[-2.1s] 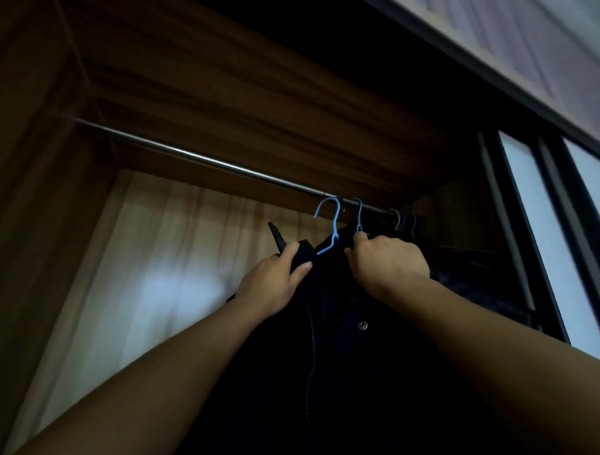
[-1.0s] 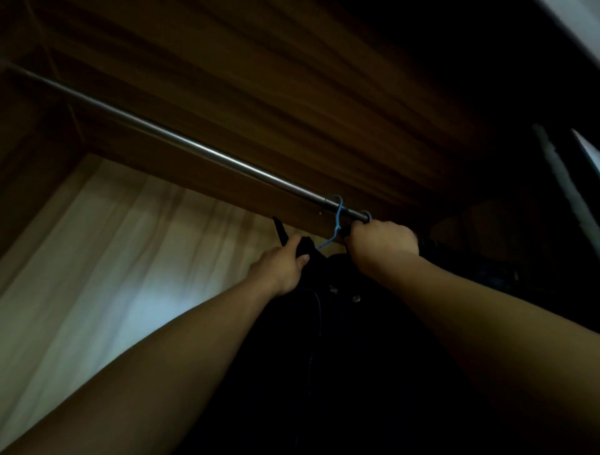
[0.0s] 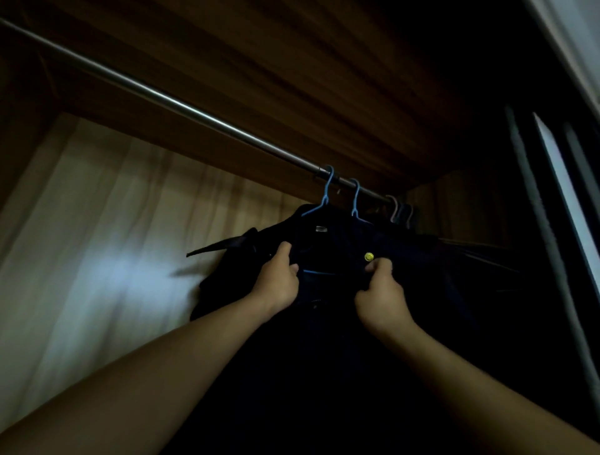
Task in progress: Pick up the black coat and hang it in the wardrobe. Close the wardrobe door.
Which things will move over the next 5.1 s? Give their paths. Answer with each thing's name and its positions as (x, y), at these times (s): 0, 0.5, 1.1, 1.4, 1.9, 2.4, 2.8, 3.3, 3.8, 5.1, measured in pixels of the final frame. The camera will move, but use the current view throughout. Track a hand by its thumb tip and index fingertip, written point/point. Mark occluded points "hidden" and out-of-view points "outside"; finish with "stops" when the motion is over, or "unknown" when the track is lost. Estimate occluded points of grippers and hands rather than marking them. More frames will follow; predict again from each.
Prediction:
black coat on blue hanger: (328, 356) (318, 357) (334, 408) (342, 439) outside outside outside outside outside hidden
white and brown sliding wardrobe door: (572, 202) (572, 202) (572, 202) (572, 202) (572, 202) (572, 202) outside outside outside hidden
left hand: (292, 266)/(298, 249) (315, 271)/(317, 265) (315, 366)/(315, 347) outside outside outside outside outside unknown
right hand: (365, 290)/(365, 268) (321, 278)/(324, 259) (328, 369)/(334, 314) outside outside unknown

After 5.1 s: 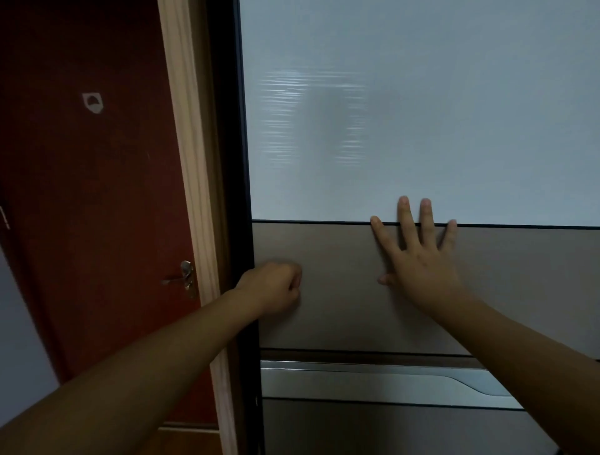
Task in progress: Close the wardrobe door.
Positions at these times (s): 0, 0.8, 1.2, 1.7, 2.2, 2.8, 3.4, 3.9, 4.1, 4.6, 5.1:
white and brown sliding wardrobe door: (441, 216) (424, 217) (401, 208) (401, 208) (401, 208) hidden hidden hidden hidden hidden hidden
left hand: (297, 288)/(294, 288) (288, 298)/(279, 290) (378, 354)/(369, 352) outside outside outside outside outside outside outside outside
right hand: (384, 285)/(382, 217) (364, 277)/(361, 215) (453, 377)/(450, 351) outside outside outside outside outside outside outside outside

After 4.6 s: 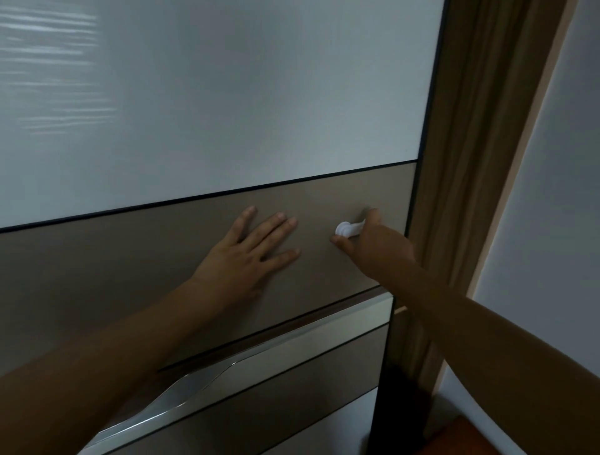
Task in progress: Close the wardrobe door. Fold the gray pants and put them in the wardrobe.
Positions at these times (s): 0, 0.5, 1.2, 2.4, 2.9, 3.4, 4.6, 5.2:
sliding wardrobe door with white latch handle: (216, 192) (50, 217) outside outside outside outside hidden hidden
left hand: (255, 289)/(294, 244) (123, 331)/(170, 276) outside outside outside unknown
right hand: (334, 233)/(367, 219) (263, 261)/(275, 252) (167, 304)/(143, 283) (62, 341)/(47, 301) outside unknown

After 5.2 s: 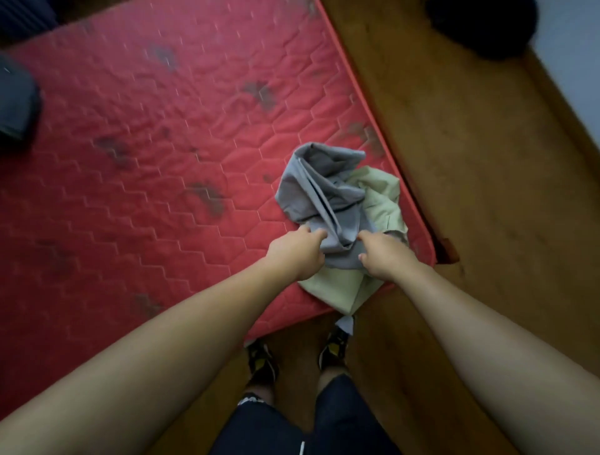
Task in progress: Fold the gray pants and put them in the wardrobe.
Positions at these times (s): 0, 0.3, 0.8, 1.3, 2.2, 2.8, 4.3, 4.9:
gray pants: (323, 200) (323, 198) (307, 187) (211, 195) (17, 168) outside outside outside
left hand: (322, 251)/(322, 236) (318, 258)/(322, 241) (288, 227)/(277, 235) (15, 113)/(50, 132) unknown
right hand: (359, 254)/(361, 245) (345, 242)/(345, 231) (296, 213)/(305, 226) (216, 63)/(221, 102) unknown

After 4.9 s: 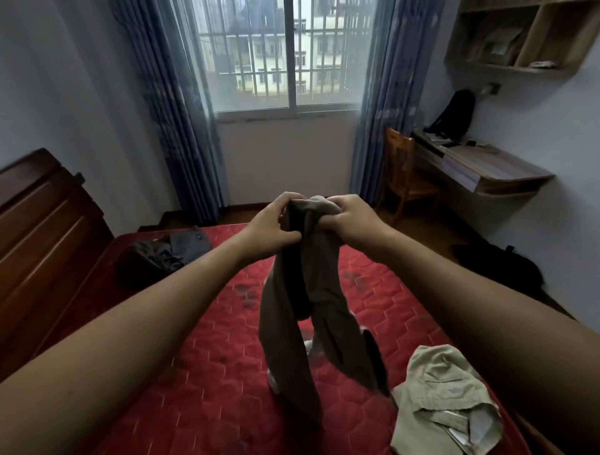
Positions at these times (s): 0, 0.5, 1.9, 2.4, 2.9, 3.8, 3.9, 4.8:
gray pants: (312, 300) (327, 315) (362, 300) (360, 299) (334, 274) (329, 274) (326, 266) (342, 297)
left hand: (298, 235)/(304, 209) (314, 239)/(314, 231) (301, 298)/(311, 290) (279, 269)/(299, 262) (249, 219)/(248, 218) (264, 204)/(249, 211) (259, 187)/(245, 191) (345, 224)/(354, 211)
right hand: (320, 229)/(318, 226) (333, 218)/(318, 219) (384, 185)/(373, 204) (404, 244)/(423, 211) (440, 199)/(440, 200) (427, 184)/(430, 190) (436, 167)/(437, 177) (366, 200)/(369, 203)

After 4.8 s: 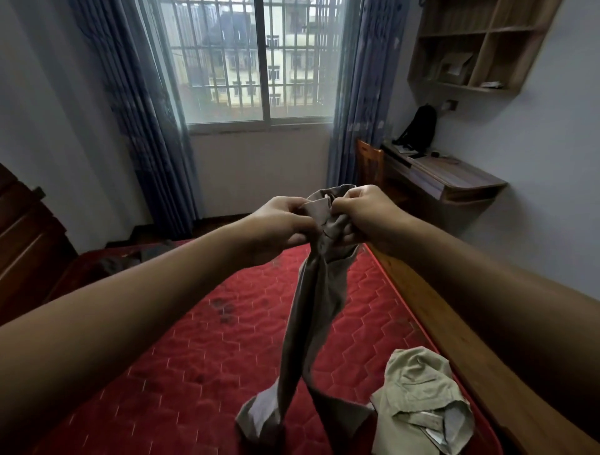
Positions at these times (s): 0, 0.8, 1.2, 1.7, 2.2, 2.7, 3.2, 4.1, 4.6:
gray pants: (314, 305) (294, 320) (279, 323) (272, 323) (288, 342) (301, 347) (275, 284) (296, 250) (346, 228)
left hand: (314, 234)/(323, 222) (282, 248)/(302, 243) (263, 246)/(287, 243) (267, 247)/(289, 246) (259, 257)/(272, 243) (258, 266)/(256, 262) (243, 180)/(230, 180) (259, 140)/(258, 129) (271, 127)/(262, 106)
right hand: (334, 212)/(336, 214) (336, 264)/(325, 268) (321, 279)/(327, 284) (321, 293)/(331, 296) (328, 264)/(320, 261) (337, 252)/(324, 248) (346, 181)/(338, 183) (347, 157)/(352, 158) (367, 141)/(351, 126)

